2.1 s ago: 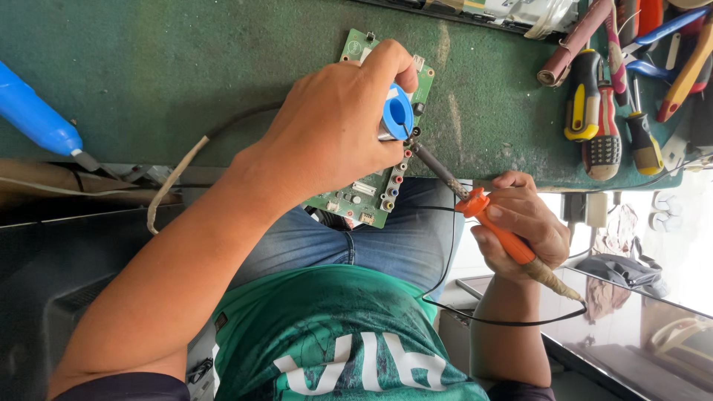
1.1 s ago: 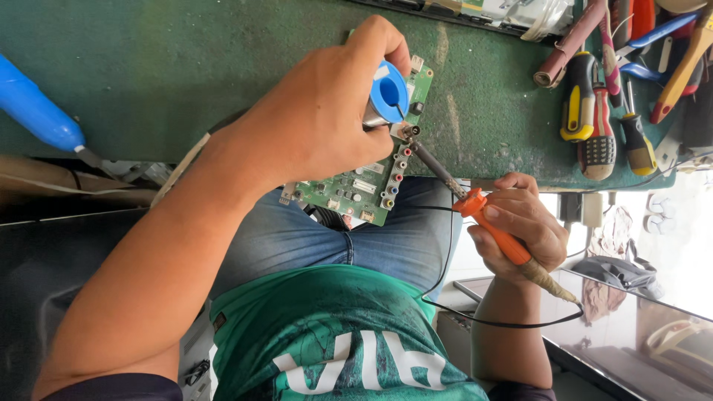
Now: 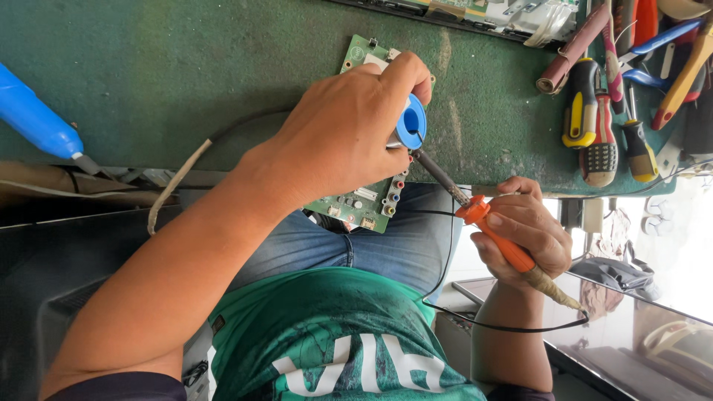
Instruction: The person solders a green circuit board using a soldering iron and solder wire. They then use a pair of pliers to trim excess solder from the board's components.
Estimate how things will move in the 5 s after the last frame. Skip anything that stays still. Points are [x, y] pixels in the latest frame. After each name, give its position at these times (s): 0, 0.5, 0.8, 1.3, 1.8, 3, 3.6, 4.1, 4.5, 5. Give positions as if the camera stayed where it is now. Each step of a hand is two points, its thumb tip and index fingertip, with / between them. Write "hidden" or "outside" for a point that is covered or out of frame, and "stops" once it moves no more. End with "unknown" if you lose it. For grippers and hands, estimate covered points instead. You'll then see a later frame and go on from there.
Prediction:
orange soldering iron: [491, 227] [493, 226] [494, 225] [490, 227] [490, 225] [500, 241] [495, 247] [495, 251] [495, 246] [500, 243]
blue spool of solder wire: [408, 123] [394, 104] [371, 70] [299, 52] stops
green circuit board with cable: [361, 144] [361, 144] [361, 144] [361, 144] [366, 139] [347, 160] [356, 165] [356, 166] [347, 164] [347, 162]
left hand: [393, 147]/[412, 96] [385, 132]/[404, 79] [388, 99]/[383, 50] [325, 180]/[299, 136] [386, 242]/[303, 199] [370, 263]/[291, 237] [382, 278]/[313, 249] [381, 279]/[320, 250] [372, 258]/[286, 233] [365, 261]/[278, 225]
right hand: [477, 236]/[493, 224] [478, 237]/[496, 222] [482, 234]/[495, 220] [477, 234]/[491, 222] [480, 233]/[490, 220] [502, 259]/[511, 240] [493, 264]/[500, 248] [493, 269]/[501, 251] [495, 260]/[503, 247] [497, 257]/[507, 240]

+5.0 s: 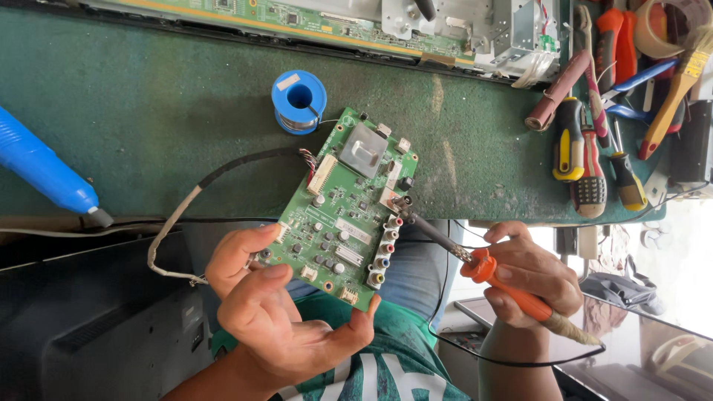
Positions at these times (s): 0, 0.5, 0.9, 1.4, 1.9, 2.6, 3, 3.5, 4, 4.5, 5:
orange soldering iron: [496, 278] [498, 271] [503, 271] [500, 270] [499, 284] [502, 285] [499, 286] [495, 286] [493, 286] [489, 290] [488, 291]
green circuit board with cable: [345, 209] [350, 207] [349, 206] [350, 207] [358, 208] [359, 207] [363, 205] [361, 205] [361, 205] [359, 205] [356, 209]
left hand: [365, 304]/[280, 275] [364, 297]/[263, 261] [358, 296]/[254, 250] [356, 298]/[255, 252] [372, 300]/[278, 267] [369, 298]/[273, 263] [371, 301]/[275, 266] [366, 304]/[272, 272] stops
right hand: [494, 292]/[502, 276] [500, 289]/[505, 269] [505, 290]/[511, 269] [503, 289]/[507, 269] [496, 299]/[506, 281] [503, 303]/[508, 283] [501, 304]/[504, 283] [496, 303]/[500, 285] [493, 302]/[499, 284] [486, 305]/[494, 288] [486, 307]/[494, 289]

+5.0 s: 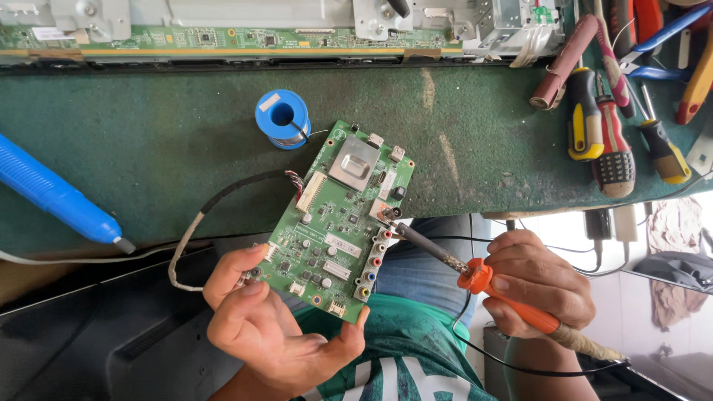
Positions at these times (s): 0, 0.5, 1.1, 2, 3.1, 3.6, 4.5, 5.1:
orange soldering iron: [494, 288] [493, 292] [495, 295] [494, 302] [513, 295] [508, 294] [515, 298] [523, 299]
green circuit board with cable: [336, 219] [337, 220] [338, 220] [339, 223] [323, 229] [328, 229] [335, 234] [345, 232]
left hand: [357, 313]/[258, 292] [355, 312]/[259, 291] [357, 312]/[260, 290] [358, 319]/[264, 295] [312, 322]/[184, 245] [325, 322]/[194, 250] [345, 328]/[222, 270] [365, 324]/[263, 298]
right hand: [493, 305]/[500, 286] [491, 308]/[499, 288] [496, 313]/[500, 293] [493, 320]/[497, 298] [521, 313]/[532, 294] [512, 315]/[517, 291] [516, 318]/[521, 295] [527, 313]/[537, 297]

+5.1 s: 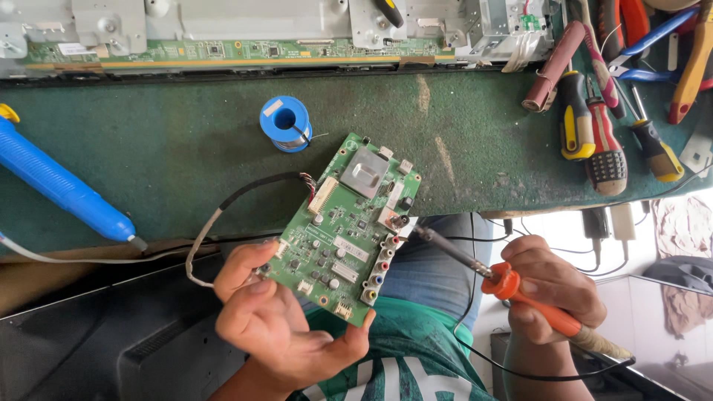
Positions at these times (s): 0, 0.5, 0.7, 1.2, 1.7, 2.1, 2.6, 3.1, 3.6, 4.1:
orange soldering iron: [518, 293] [512, 293] [546, 295] [561, 294] [479, 290] [479, 287] [488, 282] [491, 323] [497, 321] [469, 337]
blue spool of solder wire: [285, 123] [285, 123] [285, 123] [237, 101] [384, 301] [388, 293] [407, 301] [416, 302] [416, 314] [402, 313]
green circuit board with cable: [344, 228] [361, 178] stops
left hand: [363, 314]/[266, 288] [389, 258]/[340, 232] [293, 222]/[252, 179] [248, 106]/[224, 74] [417, 317]/[408, 279] [383, 305]/[398, 265] [411, 323]/[404, 270] [443, 338]/[403, 273] [446, 360]/[418, 278] [437, 353]/[392, 284]
right hand: [522, 307]/[532, 291] [515, 302]/[515, 287] [556, 310]/[560, 292] [575, 307]/[579, 292] [433, 319]/[471, 321] [431, 314]/[471, 311] [447, 315]/[487, 305] [444, 336]/[483, 352] [449, 344]/[491, 356] [452, 367]/[466, 369]

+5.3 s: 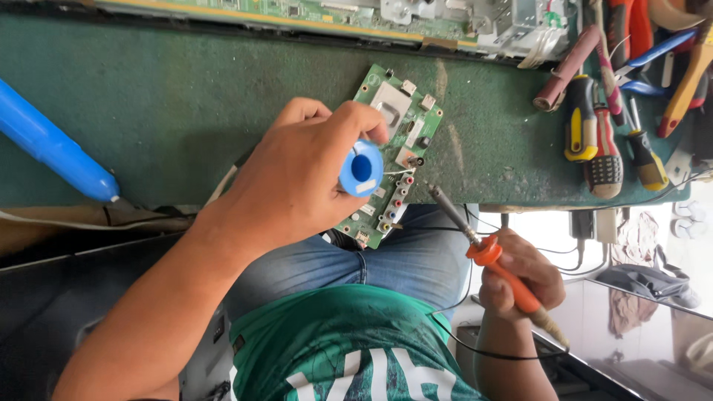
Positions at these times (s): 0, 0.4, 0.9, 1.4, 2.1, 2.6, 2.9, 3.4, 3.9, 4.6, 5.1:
orange soldering iron: [497, 265] [491, 241] [489, 237] [488, 237] [486, 238] [487, 239] [486, 242] [479, 251] stops
blue spool of solder wire: [359, 169] [356, 164] [357, 163] [360, 162] [365, 161] [370, 161] [376, 158] [379, 156] [383, 157] [388, 156] [385, 151]
left hand: [366, 190]/[377, 142] [359, 180]/[374, 135] [361, 184]/[374, 136] [362, 179]/[377, 136] [366, 177]/[381, 136] [372, 175]/[385, 137] [376, 170]/[389, 134] [379, 170]/[391, 132] [380, 170]/[392, 131] [381, 171]/[398, 132] [392, 169]/[401, 125]
right hand: [503, 273]/[506, 261] [493, 247]/[498, 234] [487, 245]/[494, 232] [486, 245]/[493, 231] [484, 247]/[491, 230] [486, 249]/[490, 232] [485, 250]/[490, 236] [474, 255]/[485, 245] [467, 260]/[481, 250] stops

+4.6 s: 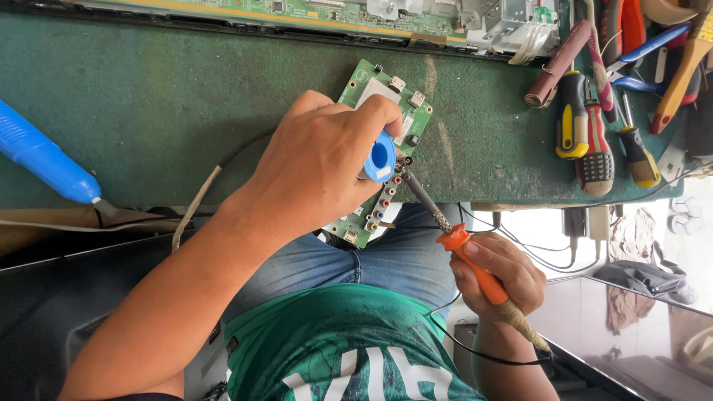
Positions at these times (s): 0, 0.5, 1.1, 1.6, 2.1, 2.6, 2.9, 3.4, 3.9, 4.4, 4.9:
orange soldering iron: [467, 254] [466, 254] [471, 252] [483, 247] [491, 243] [493, 240] [491, 239] [494, 239] [494, 235] [494, 240] [490, 246]
blue spool of solder wire: [378, 156] [374, 151] [229, 84] stops
left hand: [371, 171]/[387, 133] [381, 170]/[389, 125] [282, 99]/[261, 61] [355, 213]/[360, 211] [346, 219]/[359, 205] [348, 224]/[365, 202] [351, 220]/[366, 201] [348, 216]/[367, 199] [344, 209]/[365, 199] stops
right hand: [460, 262]/[473, 250] [457, 262]/[473, 249] [466, 259]/[475, 246] [484, 254]/[486, 240] [494, 252]/[497, 236] [494, 250]/[498, 234] [494, 248]/[498, 235] [499, 248]/[498, 236] [496, 244]/[497, 230] [496, 248]/[499, 237] [490, 255]/[497, 241]

